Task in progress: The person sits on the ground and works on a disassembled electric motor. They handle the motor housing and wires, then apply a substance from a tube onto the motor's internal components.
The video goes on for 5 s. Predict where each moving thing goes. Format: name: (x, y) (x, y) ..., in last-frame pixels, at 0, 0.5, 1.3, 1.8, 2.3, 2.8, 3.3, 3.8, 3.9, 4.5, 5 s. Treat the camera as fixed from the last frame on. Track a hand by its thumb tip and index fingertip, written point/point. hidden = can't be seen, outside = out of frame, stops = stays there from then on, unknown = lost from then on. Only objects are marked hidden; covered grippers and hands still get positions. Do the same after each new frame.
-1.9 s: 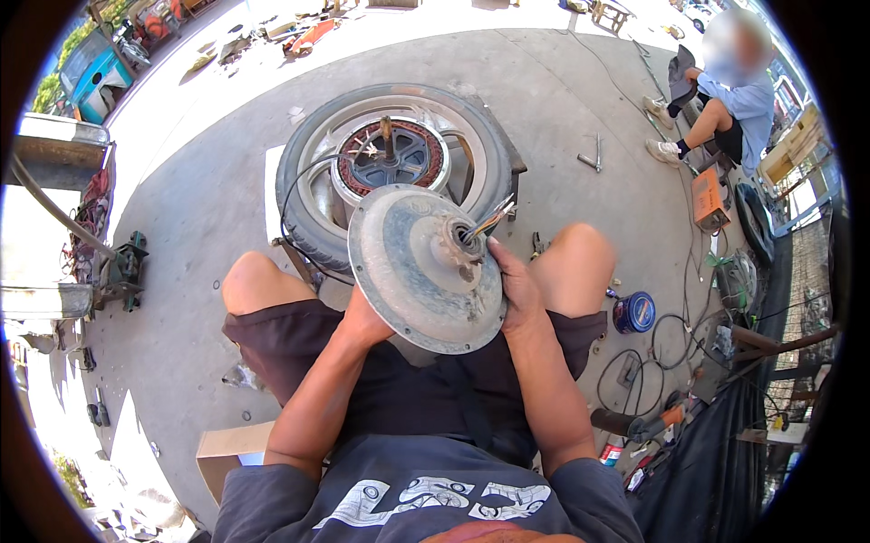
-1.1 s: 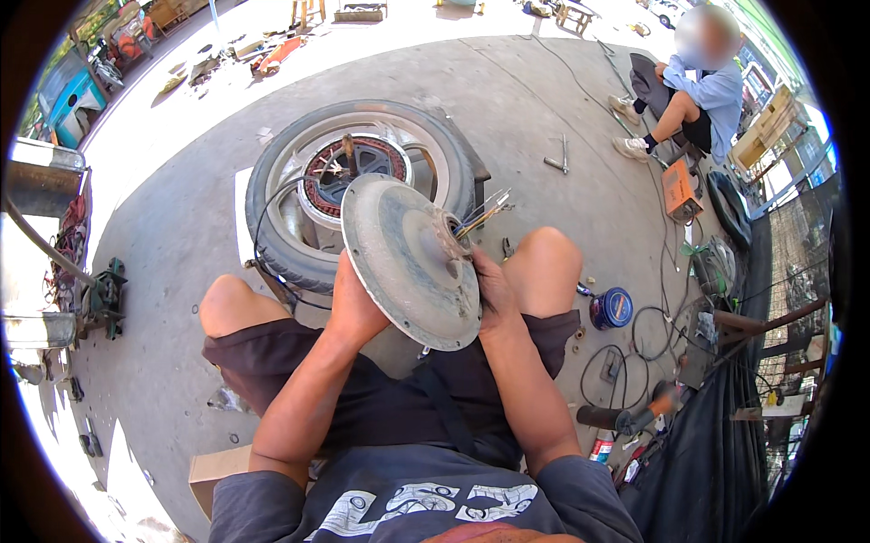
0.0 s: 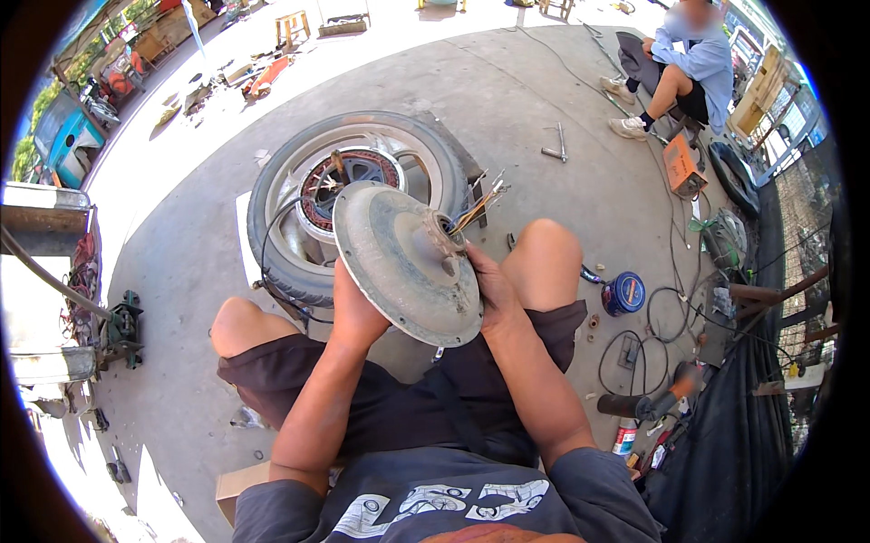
round metal motor cover: (406, 265) (408, 264) (414, 259) (405, 264) (398, 271) (390, 285) (388, 286) (400, 271) (406, 266) (427, 248) (410, 271)
black motor cable with colored wires: (459, 224) (461, 223) (466, 218) (460, 222) (458, 233) (448, 245) (444, 242) (460, 222) (464, 220) (481, 214) (465, 217)
left hand: (413, 273)/(391, 235) (416, 284)/(390, 242) (426, 267)/(412, 236) (410, 283)/(381, 241) (391, 296)/(374, 258) (391, 305)/(378, 267) (388, 310)/(376, 275) (385, 283)/(380, 256) (390, 291)/(395, 264) (425, 287)/(434, 281) (420, 303)/(424, 265)

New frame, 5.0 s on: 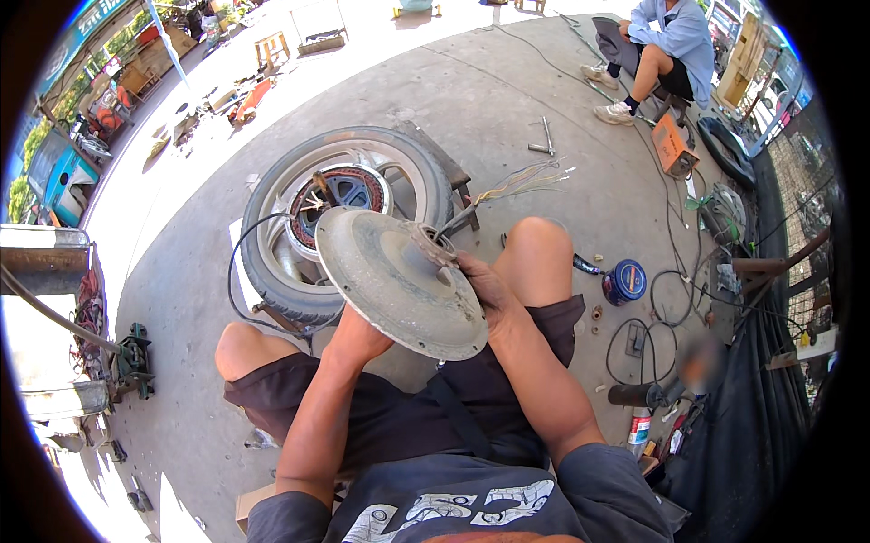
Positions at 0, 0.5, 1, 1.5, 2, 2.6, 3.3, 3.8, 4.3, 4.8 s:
round metal motor cover: (401, 282) (400, 277) (419, 252) (418, 230) (418, 232) (440, 204) (487, 191) (509, 186) (505, 192) (520, 188)
black motor cable with colored wires: (450, 224) (446, 223) (466, 211) (467, 188) (468, 191) (490, 181) (471, 215) (483, 203) (488, 206) (464, 198)
left hand: (414, 313)/(414, 275) (415, 298)/(408, 264) (402, 267)/(411, 255) (401, 255)/(415, 246) (410, 246)/(420, 242) (433, 238)/(429, 239) (452, 227)/(439, 231) (468, 211)/(453, 214) (483, 204)/(466, 204) (449, 240)/(431, 227)
right hand: (445, 250)/(413, 251) (448, 246)/(418, 249) (459, 234)/(428, 232) (465, 211)/(434, 215) (461, 216)/(431, 218) (479, 210)/(458, 213) (488, 218)/(476, 226) (503, 208)/(483, 221) (508, 209)/(481, 225) (502, 214)/(488, 224)

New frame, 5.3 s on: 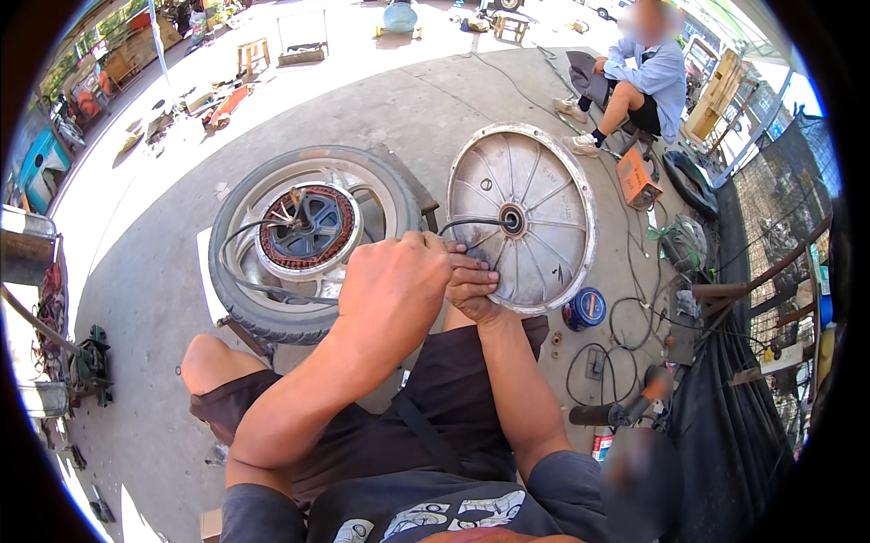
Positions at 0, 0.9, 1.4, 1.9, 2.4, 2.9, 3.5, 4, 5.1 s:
round metal motor cover: (521, 219) (533, 216) (531, 213) (512, 226) (518, 212) (488, 210) (465, 210) (447, 230) (415, 257)
black motor cable with colored wires: (455, 224) (347, 262) (447, 247) (464, 230) (439, 201) (453, 204) (420, 211) (374, 228) (359, 261)
left hand: (420, 269)/(421, 261) (451, 284)/(454, 245) (421, 260)/(426, 242) (439, 245)/(438, 237) (415, 204)/(412, 193) (446, 209)/(444, 201) (420, 209)/(412, 189) (366, 242)/(362, 240) (364, 253)/(372, 250)
right hand: (480, 239)/(469, 250) (496, 234)/(482, 244) (484, 239)/(477, 244) (477, 238)/(458, 256) (464, 240)/(459, 248) (448, 243)/(438, 255) (425, 239)/(417, 254) (400, 267)/(389, 280) (387, 333)/(379, 344)

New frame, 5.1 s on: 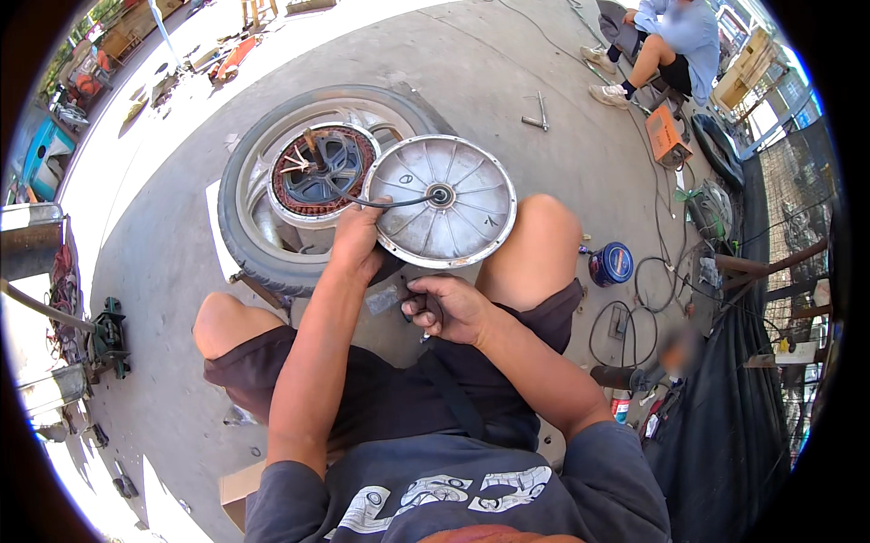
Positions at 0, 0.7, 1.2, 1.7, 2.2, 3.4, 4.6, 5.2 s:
black motor cable with colored wires: (381, 205) (354, 216) (362, 237) (361, 240) (366, 236) (390, 207) (385, 175) (385, 183)
black sealant tube: (585, 250) (585, 250) (570, 242) (568, 243) hidden (507, 122) (523, 127) (553, 103)
left hand: (386, 196)/(394, 193) (372, 186)/(381, 187) (376, 196)/(383, 193) (378, 196)/(386, 197) (384, 195)/(390, 195) (399, 195)/(396, 193) (381, 183)/(383, 178) (370, 192)/(369, 189)
right hand: (411, 283)/(402, 295) (625, 209)/(610, 211) (572, 253)/(576, 247) (574, 253)/(578, 249) (572, 262)/(576, 261) (490, 155)/(502, 150) (504, 154)/(510, 159) (535, 96)/(525, 112)

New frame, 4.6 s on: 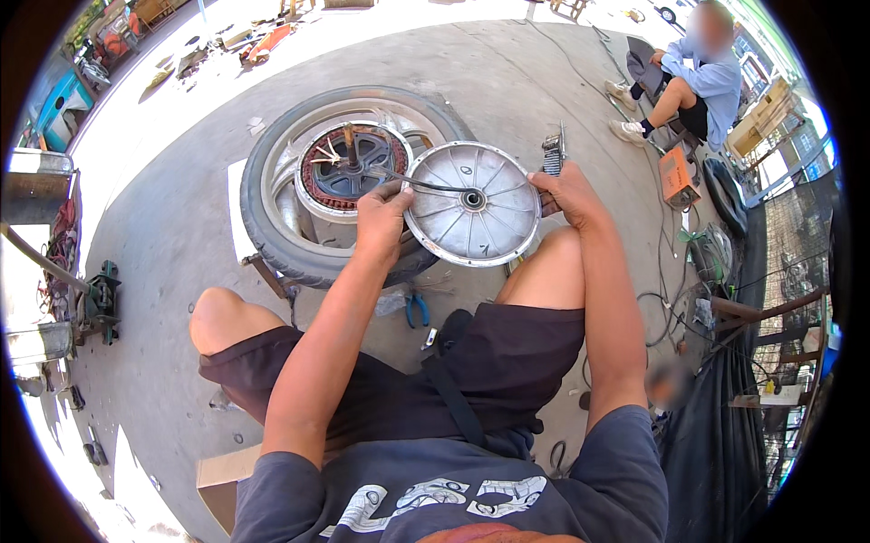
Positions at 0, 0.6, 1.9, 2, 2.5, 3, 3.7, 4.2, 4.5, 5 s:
black sealant tube: (552, 155) (584, 136) (496, 181) (494, 182) (485, 189) (492, 192) (519, 181) (519, 182) (517, 182) (524, 185)
small black tube cap: hidden hidden (447, 209) (441, 207) (428, 213) (415, 217) (260, 216) (231, 216) (242, 182) hidden
left hand: (409, 189)/(410, 185) (398, 196)/(396, 193) (447, 213)/(449, 213) (444, 213)/(445, 212) (427, 213)/(428, 226) (400, 205)/(419, 241) (261, 225)/(258, 216) (229, 219)/(226, 218) (241, 186)/(240, 181) (285, 176)/(281, 167)
right hand: (531, 177)/(534, 184) (567, 127)/(556, 141) (509, 162)/(486, 168) (508, 162)/(485, 169) (488, 180)/(478, 181) (488, 188)/(484, 183) (526, 174)/(518, 174) (528, 173)/(519, 175) (525, 174)/(514, 175) (532, 178)/(522, 178)

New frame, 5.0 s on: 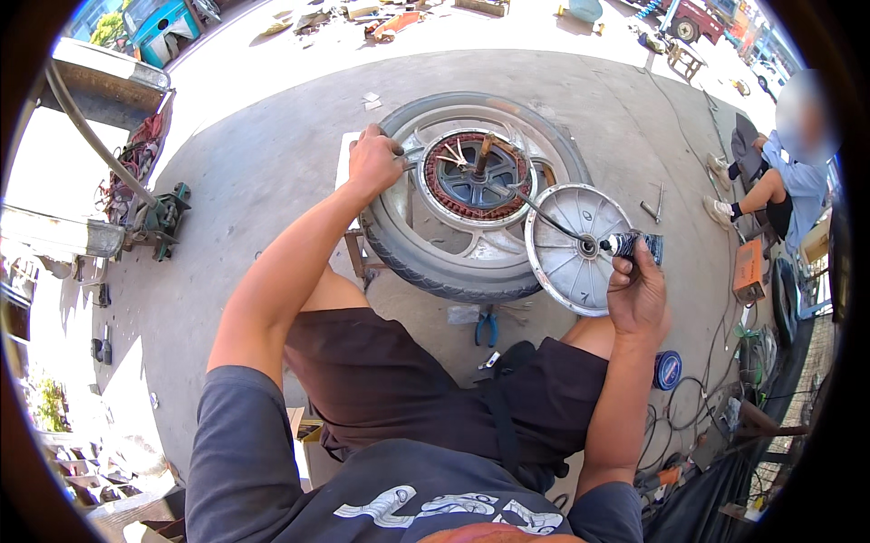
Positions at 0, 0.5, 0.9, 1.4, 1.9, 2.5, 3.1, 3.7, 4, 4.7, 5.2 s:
black sealant tube: (635, 246) (653, 248) (654, 248) (650, 250) (656, 259) (655, 257) (647, 252) (656, 259) (653, 258) (667, 253) (679, 206)
left hand: (402, 160)/(400, 151) (492, 209)/(496, 196) (622, 424)/(630, 388) (606, 402)/(609, 370) (617, 403)/(616, 374) (622, 407)/(617, 380) (626, 401)/(615, 376) (631, 410)/(618, 389) (634, 416)/(619, 395) (595, 337)/(564, 340) (551, 283)/(543, 298)
right hand: (644, 241)/(635, 239) (666, 246)/(660, 244) (671, 249)/(662, 242) (665, 250)/(658, 243) (669, 254)/(659, 246) (669, 256)/(659, 249) (663, 249)/(655, 245) (667, 255)/(658, 249) (668, 254)/(660, 253) (682, 255)/(676, 249) (682, 197)/(674, 196)

